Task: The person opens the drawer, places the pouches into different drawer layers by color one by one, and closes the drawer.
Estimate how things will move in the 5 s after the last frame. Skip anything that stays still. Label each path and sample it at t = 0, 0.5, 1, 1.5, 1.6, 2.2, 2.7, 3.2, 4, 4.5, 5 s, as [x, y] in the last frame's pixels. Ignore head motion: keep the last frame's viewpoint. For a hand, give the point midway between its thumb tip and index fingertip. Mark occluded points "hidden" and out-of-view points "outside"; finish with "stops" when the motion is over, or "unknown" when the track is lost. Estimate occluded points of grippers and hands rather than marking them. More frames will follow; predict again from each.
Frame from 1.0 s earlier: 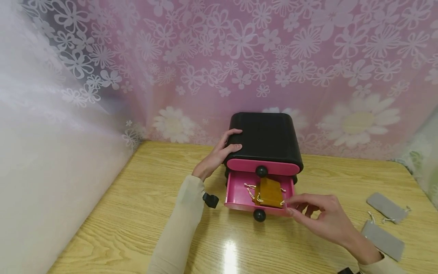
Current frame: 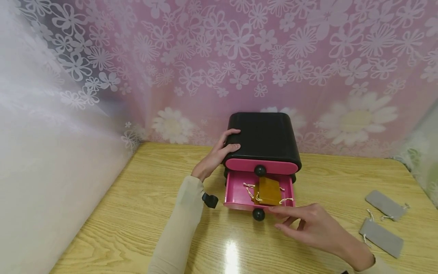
pink drawer with black knob: [259, 199] [259, 199] [259, 199] [259, 199] [259, 199] [259, 198] [260, 195] [260, 193] [260, 190] [260, 187] [259, 185]
right hand: [277, 221] [269, 221] [267, 220] [265, 219] [264, 219] [262, 218] [263, 213] [266, 208] [265, 203] [265, 198] [264, 193]

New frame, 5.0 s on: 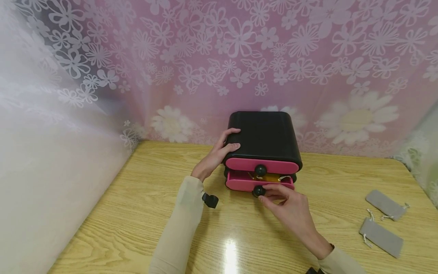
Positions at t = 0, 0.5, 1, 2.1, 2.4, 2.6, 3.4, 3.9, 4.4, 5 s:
right hand: [265, 193] [265, 189] [265, 185] [267, 191] [265, 193] [264, 194] [261, 194] [260, 198] [260, 203] [260, 209]

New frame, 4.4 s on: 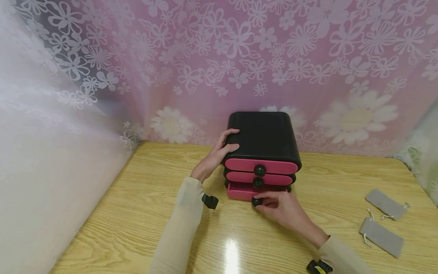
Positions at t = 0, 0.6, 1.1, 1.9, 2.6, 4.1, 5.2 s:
pink drawer with black knob: [257, 193] [257, 196] [257, 199] [258, 201] stops
right hand: [259, 203] [260, 209] [260, 216] [260, 223] [260, 225] [299, 222] [352, 222]

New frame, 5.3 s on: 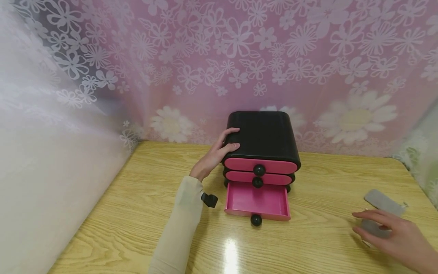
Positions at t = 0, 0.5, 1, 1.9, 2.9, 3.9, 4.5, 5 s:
gray drawstring pouch: [376, 231] [381, 236] [379, 235] [375, 235] [370, 236] [356, 226] [349, 219] [342, 214]
right hand: [356, 224] [374, 230] [378, 232] [374, 233] [371, 231] [362, 224] [353, 217] [347, 213]

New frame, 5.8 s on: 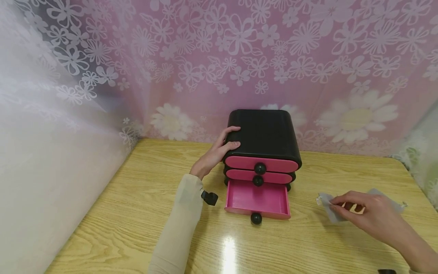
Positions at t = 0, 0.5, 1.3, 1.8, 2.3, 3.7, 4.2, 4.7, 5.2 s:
gray drawstring pouch: [333, 209] [322, 205] [304, 202] [292, 200] [283, 198] [269, 197] [267, 198] stops
right hand: [336, 209] [327, 206] [307, 202] [296, 200] [289, 198] [275, 199] stops

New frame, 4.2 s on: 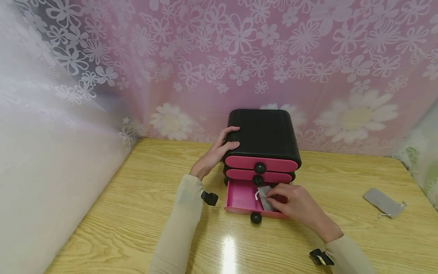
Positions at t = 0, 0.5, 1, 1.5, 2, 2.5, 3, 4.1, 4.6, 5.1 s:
right hand: [272, 200] [271, 201] [273, 199] [285, 197] [303, 198] [329, 197] [346, 197] [373, 194] [382, 196] [385, 198]

